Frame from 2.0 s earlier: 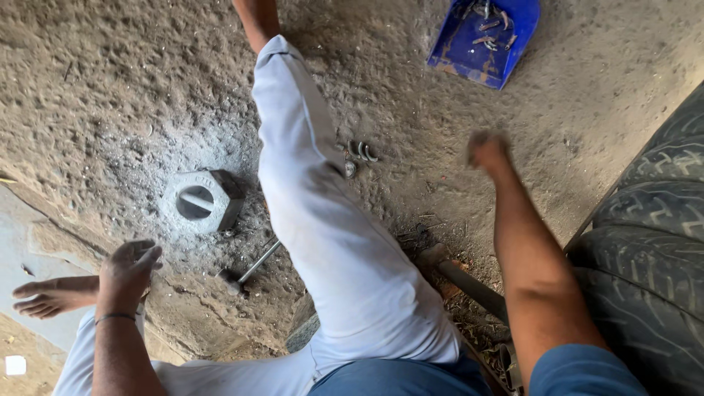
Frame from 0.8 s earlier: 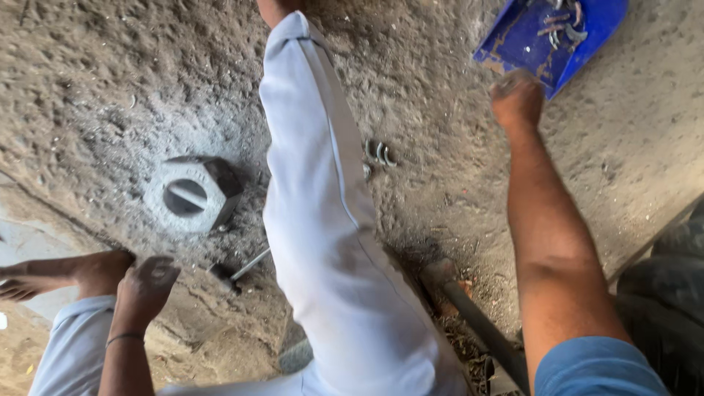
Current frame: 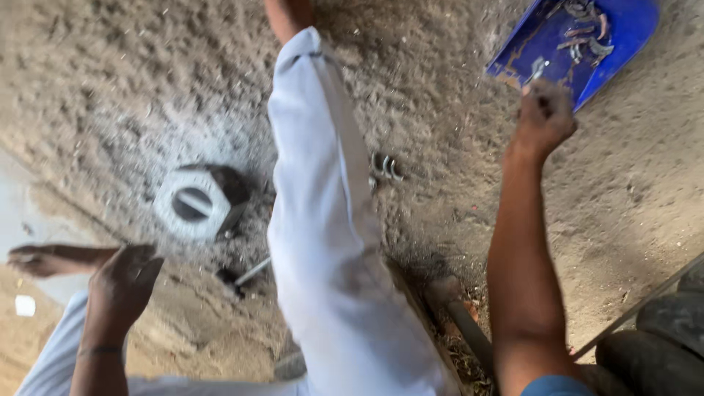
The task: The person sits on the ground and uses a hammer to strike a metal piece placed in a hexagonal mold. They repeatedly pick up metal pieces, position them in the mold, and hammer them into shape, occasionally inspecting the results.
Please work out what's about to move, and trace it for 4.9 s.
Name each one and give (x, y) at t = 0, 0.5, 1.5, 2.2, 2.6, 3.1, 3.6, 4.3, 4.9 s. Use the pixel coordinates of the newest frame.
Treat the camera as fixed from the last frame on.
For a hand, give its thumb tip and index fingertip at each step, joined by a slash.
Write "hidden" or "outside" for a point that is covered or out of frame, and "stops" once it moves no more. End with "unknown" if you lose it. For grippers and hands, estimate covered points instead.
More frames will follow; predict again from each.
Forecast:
small curved metal piece: (538, 70) (437, 68) outside outside outside outside outside outside outside
small dark pointed tool: hidden hidden hidden hidden (75, 126) (16, 221) (21, 217) (36, 212) (43, 177)
left hand: (159, 261)/(150, 250) (111, 258)/(105, 238) outside outside outside outside outside outside (4, 212)/outside
right hand: (525, 88)/(537, 82) (254, 162)/(272, 154) (187, 155)/(192, 148) (249, 100)/(247, 96) (68, 120)/(38, 115) (20, 223)/outside (8, 220)/outside (32, 221)/(14, 217) (35, 185)/(39, 182)

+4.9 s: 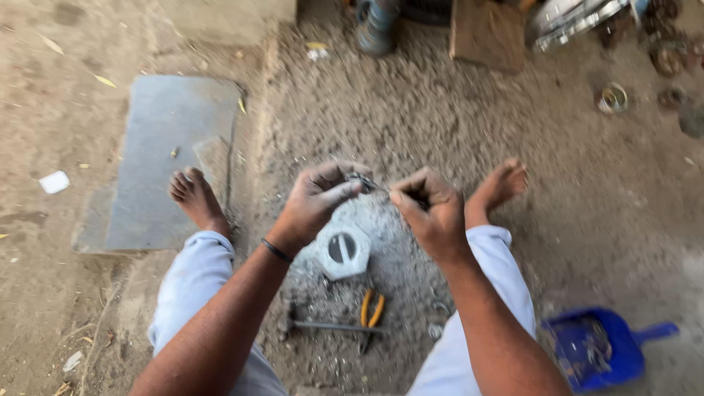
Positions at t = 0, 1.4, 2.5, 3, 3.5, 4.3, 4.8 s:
small dark pointed tool: (405, 197) (387, 191) hidden hidden hidden hidden hidden
left hand: (358, 187)/(367, 173) (365, 187)/(364, 183) (379, 190)/(372, 172) (313, 197)/(315, 187) (295, 203)/(290, 193) (278, 227)/(278, 215) (321, 240)/(325, 218)
right hand: (394, 195)/(398, 196) (388, 194)/(394, 188) (423, 170)/(426, 170) (500, 323)/(502, 332) (569, 394)/outside (409, 378)/(417, 385) (418, 337)/(426, 342)

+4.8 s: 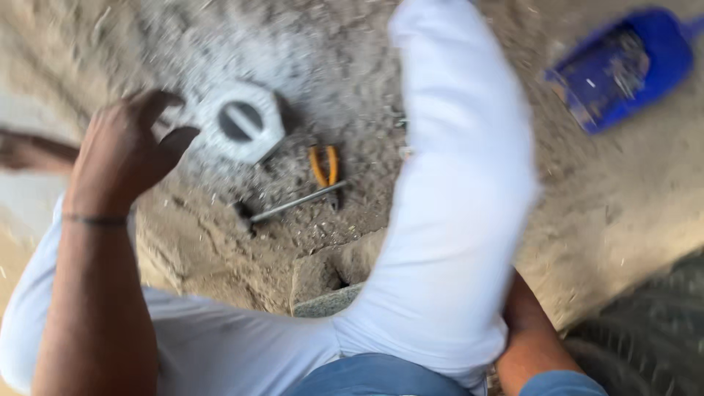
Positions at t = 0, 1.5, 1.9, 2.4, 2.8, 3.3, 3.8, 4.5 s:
small curved metal piece: hidden hidden hidden hidden (278, 41) (253, 26) (246, 26) (250, 18)
small dark pointed tool: hidden hidden hidden outside (307, 18) (306, 14) (307, 9) outside
left hand: (195, 132)/(179, 98) (264, 73)/(271, 63) outside (314, 20)/(310, 9) (287, 45)/(282, 30) (244, 27)/(246, 9) (238, 18)/(241, 12) (244, 9)/(247, 1)
right hand: (404, 153)/(414, 153) outside outside outside (298, 22)/outside (294, 21)/(293, 3) (297, 17)/(298, 7) outside

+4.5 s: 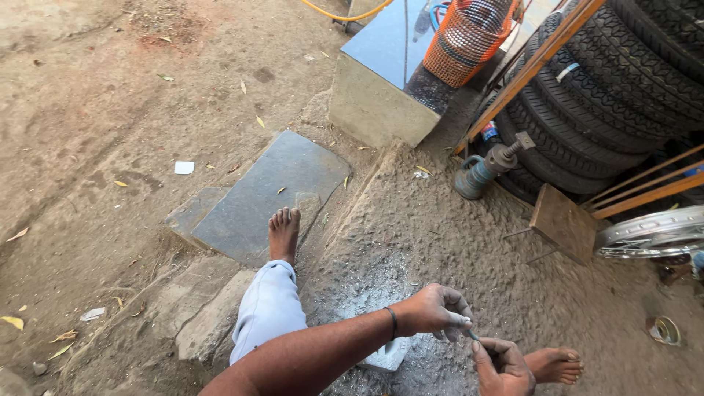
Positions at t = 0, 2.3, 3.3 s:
small curved metal piece: (463, 327) hidden (441, 325)
small dark pointed tool: (482, 344) hidden (453, 346)
left hand: (467, 323)/(467, 322) (469, 323)/(482, 300) (441, 331)/(443, 323)
right hand: (477, 344)/(481, 342) (460, 306)/(459, 303) (456, 340)/(458, 341)

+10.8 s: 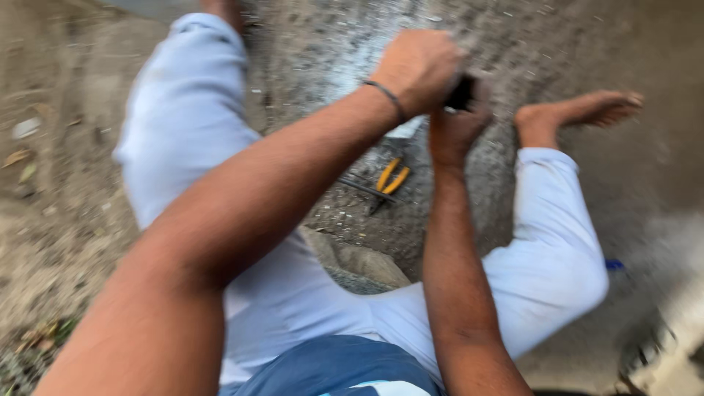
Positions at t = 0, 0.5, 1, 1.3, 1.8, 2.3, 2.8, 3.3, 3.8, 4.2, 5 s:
metal-handled hammer: (356, 185) (353, 191) (351, 196) (390, 169) (412, 109) (536, 117) (622, 94) (449, 98) (414, 113) (487, 102) (412, 120)
small curved metal piece: (458, 36) (416, 63) (386, 82) (389, 75) (385, 80) stops
left hand: (445, 72)/(437, 72) (417, 38)/(420, 40) (377, 76)/(380, 74) (377, 68)/(381, 67) (380, 76)/(382, 71) (381, 74)/(379, 70) stops
right hand: (435, 79)/(453, 87) (339, 183)/(349, 163) (339, 197)/(347, 192) (388, 186)/(390, 199) (406, 128)/(397, 142) (484, 136)/(459, 134) (541, 123)/(508, 127) (432, 119)/(421, 132) (402, 127)/(397, 143) (452, 114)/(434, 134) (396, 129)/(392, 147)

